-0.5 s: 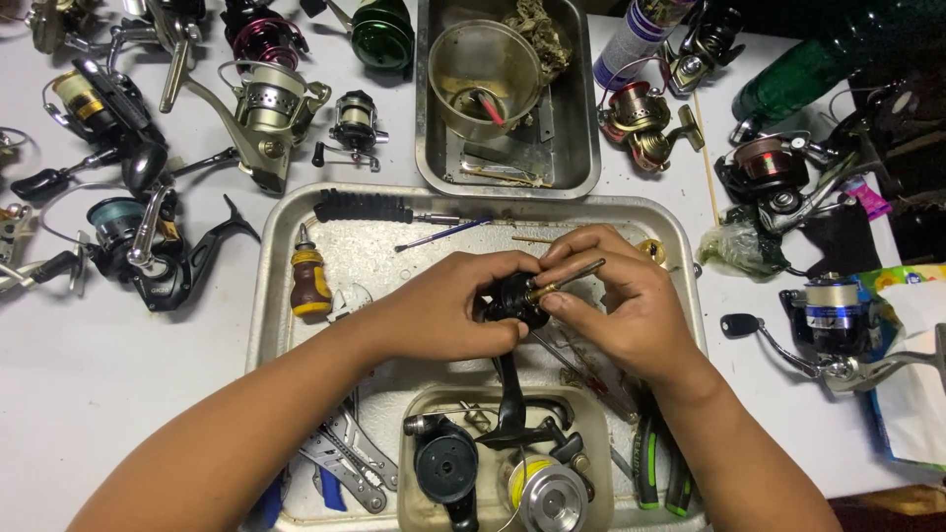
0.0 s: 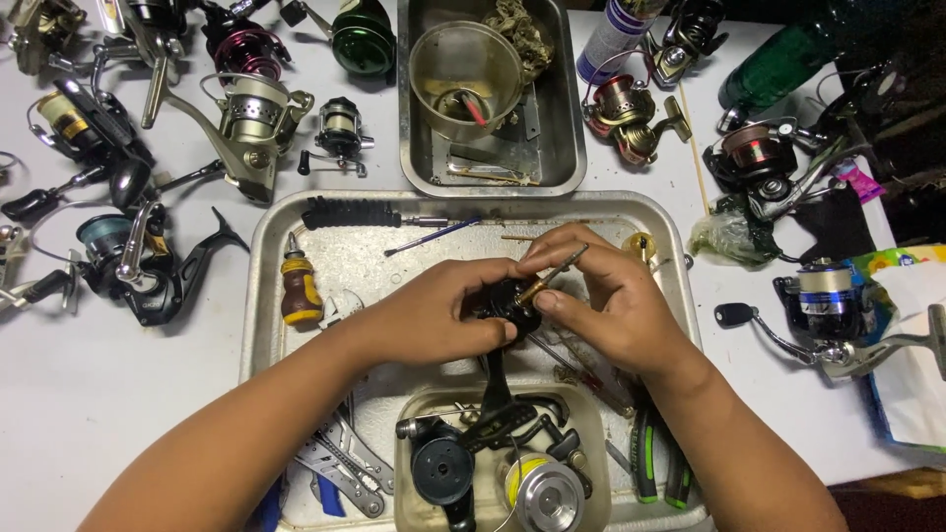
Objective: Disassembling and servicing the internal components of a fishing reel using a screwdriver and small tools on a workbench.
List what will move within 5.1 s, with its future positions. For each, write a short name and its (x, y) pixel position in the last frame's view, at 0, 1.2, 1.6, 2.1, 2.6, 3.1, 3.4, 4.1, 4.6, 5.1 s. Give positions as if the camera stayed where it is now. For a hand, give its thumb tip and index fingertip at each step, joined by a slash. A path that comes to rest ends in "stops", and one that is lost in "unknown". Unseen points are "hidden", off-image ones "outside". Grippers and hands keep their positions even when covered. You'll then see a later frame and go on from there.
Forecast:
left hand: (509, 325)/(538, 296) (502, 322)/(533, 304) (499, 326)/(532, 314) (502, 325)/(529, 311) (487, 297)/(522, 290) (520, 277)/(523, 291) (524, 292)/(520, 282) (517, 283)/(518, 282) (510, 268)/(520, 274) (511, 275)/(514, 281)
right hand: (534, 297)/(522, 270) (540, 305)/(543, 290) (535, 303)/(548, 302) (553, 309)/(542, 276) (577, 272)/(575, 267) (566, 260)/(568, 251) (567, 250)/(564, 248) (569, 240)/(562, 241) stops

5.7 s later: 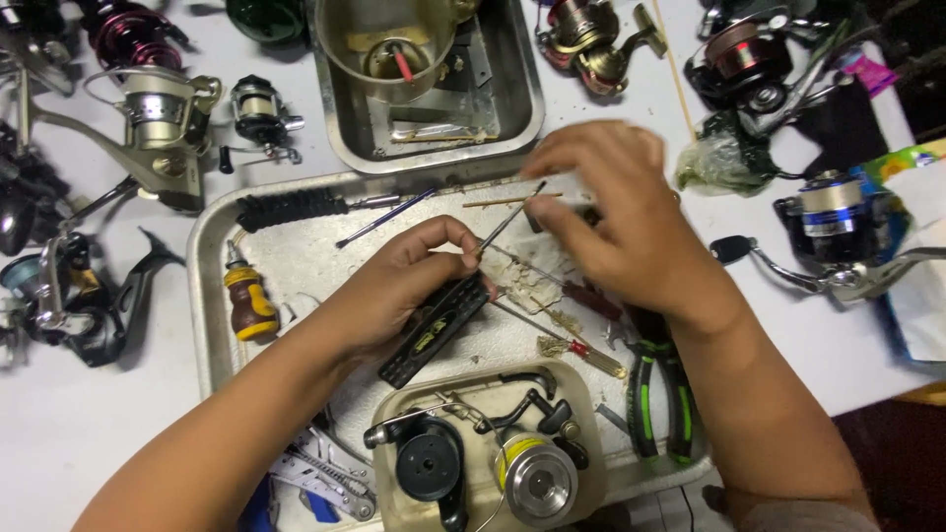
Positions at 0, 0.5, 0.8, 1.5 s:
small red-handled brush: hidden (629, 254) (629, 254) (680, 197)
left hand: (474, 260)/(469, 257) (442, 229)/(430, 228) (447, 231)/(437, 231) (448, 233)/(440, 235)
right hand: (536, 205)/(526, 178) (635, 258)/(627, 232) (640, 236)/(630, 241) (656, 196)/(653, 192)

